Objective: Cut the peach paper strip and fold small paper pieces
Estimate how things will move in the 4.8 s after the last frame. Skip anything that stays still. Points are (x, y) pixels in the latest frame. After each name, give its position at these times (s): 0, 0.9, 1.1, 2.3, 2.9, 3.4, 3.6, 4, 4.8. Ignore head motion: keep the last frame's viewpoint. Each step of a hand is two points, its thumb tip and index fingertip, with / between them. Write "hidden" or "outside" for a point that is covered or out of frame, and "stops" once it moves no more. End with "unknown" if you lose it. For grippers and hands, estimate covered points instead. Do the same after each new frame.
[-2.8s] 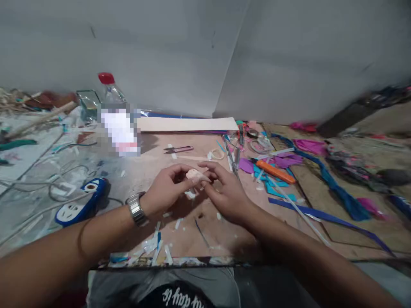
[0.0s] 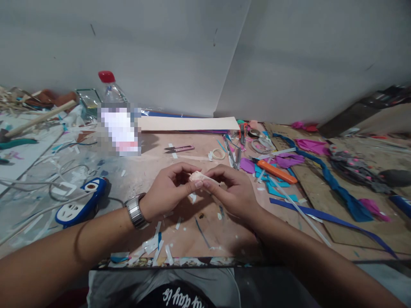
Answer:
left hand: (207, 182)/(203, 174) (205, 180)/(204, 184) (205, 180)/(207, 181) (201, 171)/(200, 174) (201, 172)/(200, 174) (204, 175)/(204, 177) (203, 175)/(203, 176) (205, 177)/(202, 176) (203, 174)/(194, 176)
right hand: (202, 181)/(204, 179) (201, 179)/(205, 183) (201, 180)/(204, 182) (203, 185)/(192, 175) (203, 184)/(195, 180) (201, 181)/(202, 183) (203, 179)/(204, 182) (200, 183)/(206, 181) (201, 190)/(198, 180)

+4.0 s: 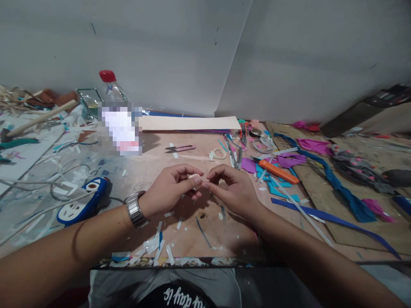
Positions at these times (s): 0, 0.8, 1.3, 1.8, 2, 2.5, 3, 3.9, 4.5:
right hand: (201, 183)/(207, 181) (202, 190)/(199, 180) (201, 190)/(199, 191) (203, 189)/(200, 180) (201, 188)/(202, 181) (202, 192)/(201, 183) (200, 188)/(206, 182) (204, 184)/(201, 182) (215, 193)/(195, 192)

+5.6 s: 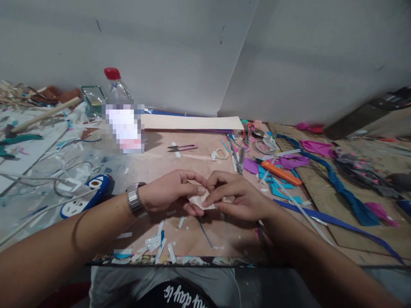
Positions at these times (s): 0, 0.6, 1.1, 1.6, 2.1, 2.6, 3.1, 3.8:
small peach paper piece: (202, 198) (202, 193) (201, 190) (201, 188) (202, 185) (200, 183) stops
left hand: (209, 193)/(210, 189) (210, 186)/(208, 180) (211, 185)/(207, 177) (210, 179)/(201, 182) (208, 171)/(200, 178) (208, 170)/(197, 175) (210, 183)/(205, 183) (209, 187)/(205, 185)
right hand: (211, 208)/(202, 206) (204, 198)/(209, 185) (203, 190)/(205, 188) (206, 190)/(204, 187) (211, 192)/(202, 181) (206, 190)/(204, 188) (207, 188)/(208, 187) (208, 189)/(209, 186)

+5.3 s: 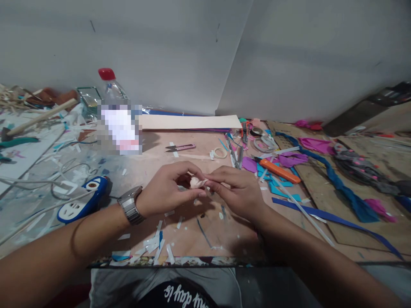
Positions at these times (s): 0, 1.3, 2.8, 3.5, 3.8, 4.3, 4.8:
small peach paper piece: (198, 183) (210, 178) (211, 182) (213, 181) (213, 183) (213, 183) (210, 185)
left hand: (209, 193)/(205, 182) (205, 183)/(204, 184) (207, 187)/(202, 178) (198, 190)/(206, 190) (202, 191)/(206, 190) (201, 191)/(204, 189) (199, 188)/(201, 187)
right hand: (205, 183)/(199, 180) (203, 183)/(203, 178) (205, 186)/(205, 178) (208, 182)/(205, 180) (208, 184)/(203, 183) (205, 187)/(205, 174) (204, 187)/(201, 178)

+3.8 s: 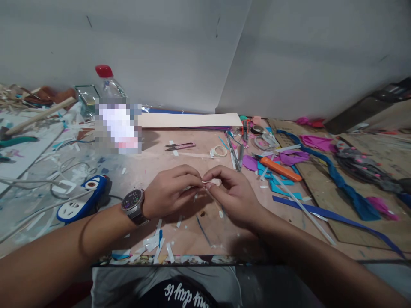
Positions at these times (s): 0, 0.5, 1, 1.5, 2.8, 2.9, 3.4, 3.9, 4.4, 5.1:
small peach paper piece: (213, 181) (213, 181) (209, 183) (204, 183) (208, 174) (208, 174) (210, 180) (214, 179) (211, 180) (205, 186)
left hand: (201, 189)/(205, 188) (201, 189)/(204, 188) (199, 187)/(201, 186) (203, 184)/(198, 182) (205, 179)/(204, 182) (205, 179)/(204, 182) (205, 185)/(206, 181) (199, 181)/(206, 181) (200, 182)/(202, 179) (201, 181)/(198, 179)
right hand: (207, 183)/(203, 182) (205, 185)/(204, 173) (204, 186)/(201, 177) (204, 183)/(200, 175) (206, 183)/(207, 183) (207, 183)/(208, 184) (204, 183)/(203, 180) (204, 179)/(206, 176) (203, 181)/(204, 177) (203, 181)/(206, 180)

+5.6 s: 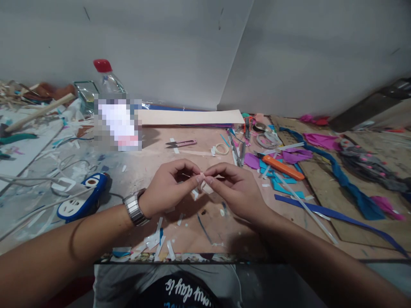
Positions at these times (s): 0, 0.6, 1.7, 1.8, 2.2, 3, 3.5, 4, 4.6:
small peach paper piece: (205, 183) (204, 185) (202, 185) (202, 186) (202, 187) (211, 179) (213, 178) stops
left hand: (207, 177)/(202, 178) (204, 178)/(199, 182) (206, 187)/(204, 188) (206, 186)/(204, 189) (204, 178)/(203, 182) (206, 180)/(204, 180) (208, 183)/(204, 180) (205, 179)/(200, 176) (205, 178)/(201, 174)
right hand: (204, 178)/(205, 177) (204, 181)/(203, 179) (201, 188)/(201, 180) (201, 187)/(202, 181) (203, 184)/(211, 182) (207, 179)/(208, 180) (207, 182)/(207, 174) (206, 186)/(210, 173) (206, 188)/(211, 172)

